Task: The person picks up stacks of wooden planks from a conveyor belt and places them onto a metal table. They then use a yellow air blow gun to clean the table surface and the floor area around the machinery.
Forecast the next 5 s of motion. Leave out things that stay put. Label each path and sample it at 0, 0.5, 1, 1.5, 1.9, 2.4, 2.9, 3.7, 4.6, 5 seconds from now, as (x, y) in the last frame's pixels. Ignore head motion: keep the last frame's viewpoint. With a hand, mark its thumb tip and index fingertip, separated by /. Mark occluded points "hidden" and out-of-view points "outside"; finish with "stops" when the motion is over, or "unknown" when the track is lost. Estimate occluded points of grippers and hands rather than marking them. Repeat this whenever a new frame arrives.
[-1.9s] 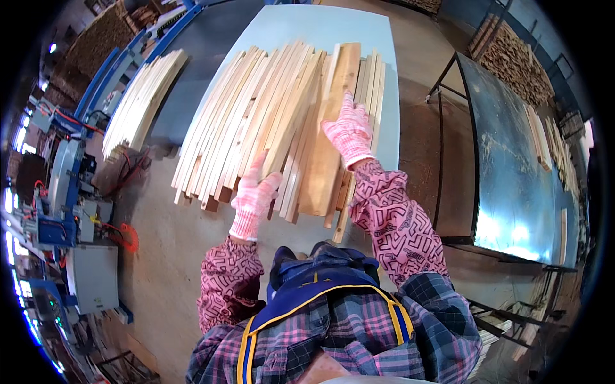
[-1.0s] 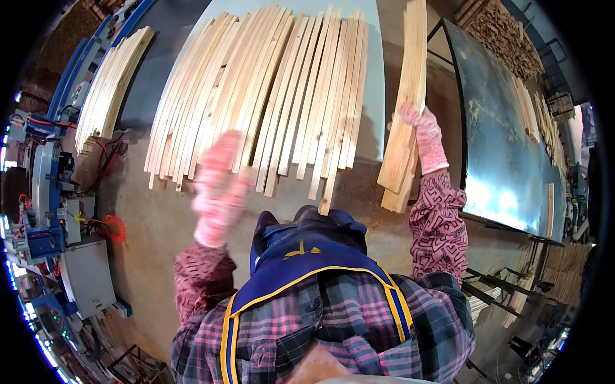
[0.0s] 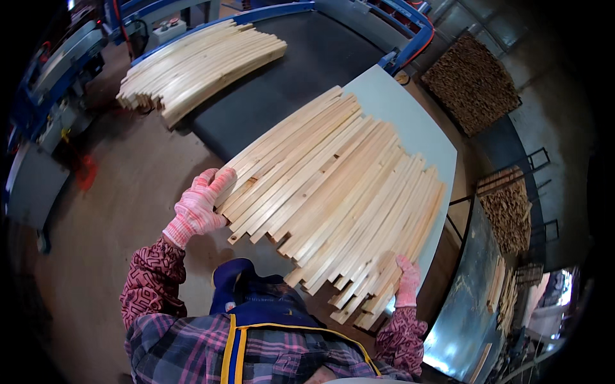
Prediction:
large batch of pale wooden strips: (306, 168) (267, 130) (272, 127) stops
medium bundle of pale wooden strips: (382, 226) (349, 173) (378, 186) (394, 210) (394, 195) (394, 195) (394, 195) (347, 209) (302, 212) (294, 211)
pair of wide tan planks: (408, 252) (389, 199) (412, 198) (421, 229) hidden hidden hidden hidden (337, 239) (334, 246)
single knotty wooden plank: hidden hidden (323, 143) (323, 143) (323, 143) (334, 162) (346, 172) (318, 211) (272, 197) (274, 185)
left hand: (226, 220)/(229, 172) (251, 230)/(246, 197) (336, 265)/(330, 226) (362, 235)/(351, 201) (292, 224)/(302, 208) (176, 144)/(187, 126) (161, 44)/(164, 30) (200, 158)/(214, 135) (247, 225)/(252, 196) (226, 259)/(230, 212)
right hand: (402, 259)/(404, 255) (385, 195)/(384, 192) (409, 198)/(398, 197) (415, 234)/(419, 236) (378, 196)/(394, 187) (329, 170)/(342, 175) (338, 186)/(351, 189) (360, 226)/(390, 231) (329, 233)/(349, 242) (338, 241)/(348, 246)

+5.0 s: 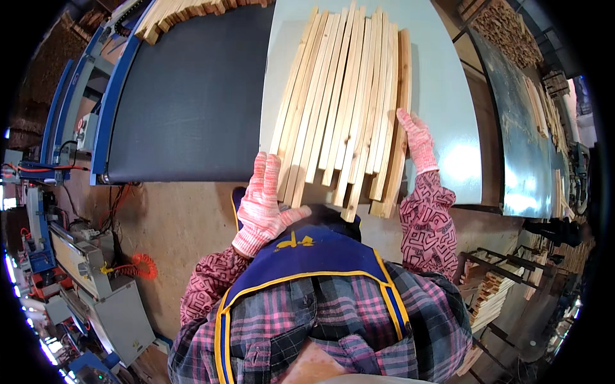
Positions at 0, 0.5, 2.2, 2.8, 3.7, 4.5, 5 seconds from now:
medium bundle of pale wooden strips: (341, 104) (344, 100) (125, 131) hidden hidden hidden hidden
single knotty wooden plank: (293, 96) (302, 86) hidden hidden hidden hidden hidden
left hand: (306, 215)/(272, 157) (315, 193)/(280, 131) (150, 222)/(141, 211) (389, 274)/(387, 266) (474, 254)/(470, 251) (518, 249)/(512, 245) (535, 226)/(533, 220)
right hand: (402, 111)/(410, 113) (403, 110)/(405, 106) (170, 208)/(178, 179) (419, 300)/(419, 292) (473, 282)/(471, 277) (513, 267)/(507, 269) (532, 244)/(528, 244)

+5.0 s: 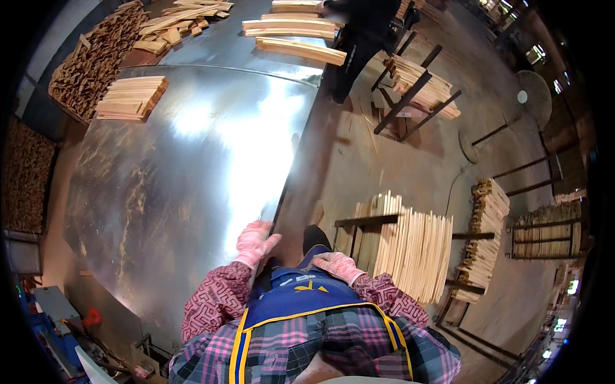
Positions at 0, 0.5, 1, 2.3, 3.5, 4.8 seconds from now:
small bunch of narrow wooden strips: (301, 50) (301, 50) (302, 38) (301, 46) (301, 48) (263, 78)
left hand: (277, 237)/(268, 226) (282, 151)/(273, 148) (309, 55)/(303, 39) (304, 56)/(304, 42) (303, 53)/(302, 52) (263, 90)/(253, 85)
right hand: (316, 260)/(317, 257) (347, 133)/(346, 133) (373, 98)/(375, 102) outside (342, 54)/(340, 55) (324, 55)/(319, 59)

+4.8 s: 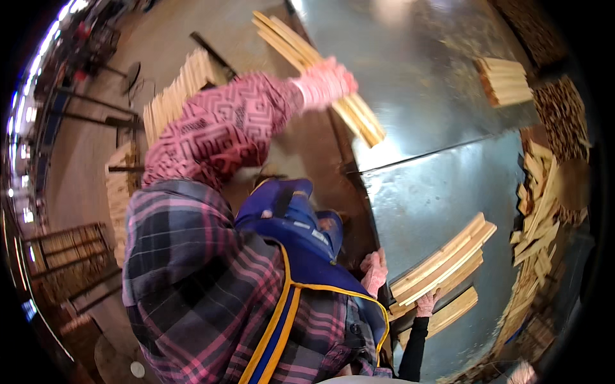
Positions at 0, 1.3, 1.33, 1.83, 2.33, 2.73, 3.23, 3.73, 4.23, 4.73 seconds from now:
small bunch of narrow wooden strips: (319, 79) (230, 99) (230, 99) hidden hidden hidden hidden hidden hidden hidden
stack of mixed wooden planks: (444, 264) (444, 264) (444, 264) (444, 264) (444, 264) (444, 264) (514, 287) (516, 270) (510, 137) outside
left hand: (326, 90)/(346, 86) (219, 144)/(219, 143) (219, 148)/(220, 147) (275, 189)/(272, 188) (446, 231)/(445, 219) (468, 266)/(468, 253) (460, 283)/(470, 260) (464, 272)/(475, 241) (462, 165)/(474, 140) outside
right hand: (377, 254)/(382, 248) (344, 220)/(355, 214) (341, 219)/(352, 213) (412, 270)/(419, 269) (430, 332)/(430, 339) (488, 279)/(498, 272) (480, 303)/(488, 302) (488, 278)/(483, 272) (476, 177)/(466, 160) outside

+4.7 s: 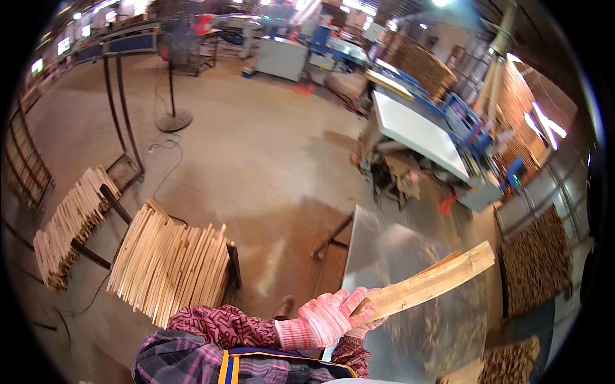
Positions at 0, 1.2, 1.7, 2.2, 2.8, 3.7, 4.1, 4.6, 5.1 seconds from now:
stack of mixed wooden planks: (413, 291) (406, 126) (389, 124) (389, 111) (395, 102) (388, 105) (399, 109) (394, 95) (394, 95)
left hand: (358, 317)/(364, 297) (368, 104)/(377, 94) (374, 103)/(377, 106) (376, 87)/(377, 94) (373, 81)/(374, 80) (373, 76)/(368, 80) (372, 83)/(371, 88) (322, 110)/(318, 117) (308, 120)/(303, 118)
right hand: (391, 312)/(385, 288) (395, 125)/(393, 124) (392, 108)/(394, 115) (390, 97)/(389, 101) (396, 92)/(394, 97) (392, 90)/(391, 98) (400, 93)/(398, 98) (372, 78)/(371, 80) (300, 86)/(299, 90)

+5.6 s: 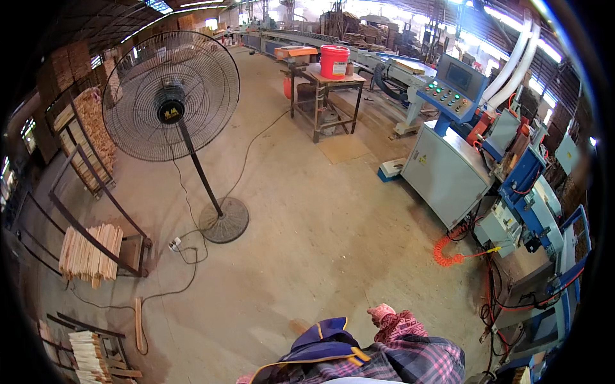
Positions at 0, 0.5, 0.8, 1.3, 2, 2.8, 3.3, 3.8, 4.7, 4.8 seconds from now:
left hand: (253, 373)/(251, 363) (268, 334)/(265, 332) outside outside outside outside outside outside (352, 349)/(350, 347) (353, 349)/(352, 347)
right hand: (373, 319)/(371, 316) (249, 271)/(251, 276) (245, 325)/(243, 321) outside/(182, 381) outside outside outside outside (431, 358)/(425, 364) (444, 344)/(439, 349)

